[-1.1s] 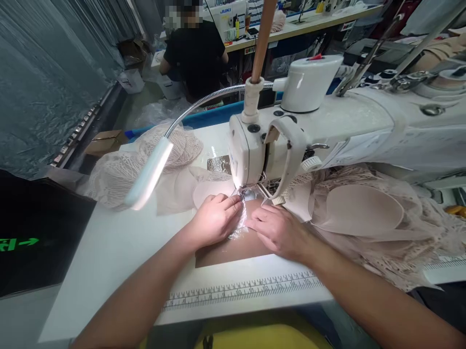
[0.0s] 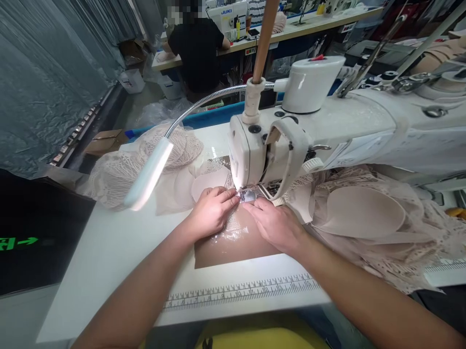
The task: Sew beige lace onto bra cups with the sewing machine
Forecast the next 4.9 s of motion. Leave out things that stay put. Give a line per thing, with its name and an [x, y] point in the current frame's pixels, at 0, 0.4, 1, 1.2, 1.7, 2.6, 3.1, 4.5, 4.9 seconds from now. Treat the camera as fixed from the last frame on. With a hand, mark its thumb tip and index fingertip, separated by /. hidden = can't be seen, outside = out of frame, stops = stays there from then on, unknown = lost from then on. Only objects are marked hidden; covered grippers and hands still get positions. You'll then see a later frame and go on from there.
beige bra cup with lace and mesh: [200, 187] [196, 187] [193, 205] [193, 205] [194, 205] [189, 207] [187, 208] [191, 203] [191, 199]
left hand: [230, 208]/[241, 198] [231, 208]/[236, 194] [240, 221]/[244, 212] [243, 222]/[246, 212] [242, 222]/[246, 207] [233, 209]/[221, 221] [232, 226]/[232, 220] [232, 218]/[243, 209] [228, 210]/[239, 199]
right hand: [256, 212]/[244, 206] [256, 211]/[244, 205] [259, 211]/[246, 204] [256, 211]/[245, 205] [258, 211]/[246, 205] [241, 217]/[240, 210] [249, 230]/[246, 234] [262, 223]/[246, 218] [259, 218]/[242, 209]

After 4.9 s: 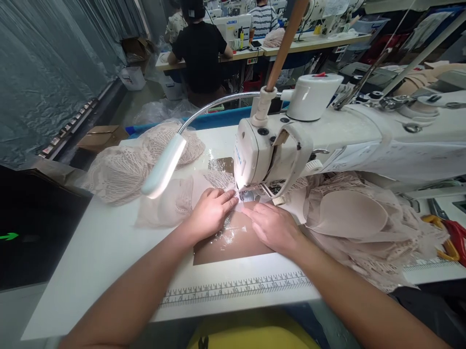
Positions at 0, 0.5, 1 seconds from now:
beige bra cup with lace and mesh: [192, 197] [186, 198] [178, 207]
left hand: [228, 209]/[239, 199] [227, 208]/[233, 194] [217, 219]/[226, 220]
right hand: [258, 218]/[242, 209] [261, 216]/[249, 210] [305, 249]/[295, 244]

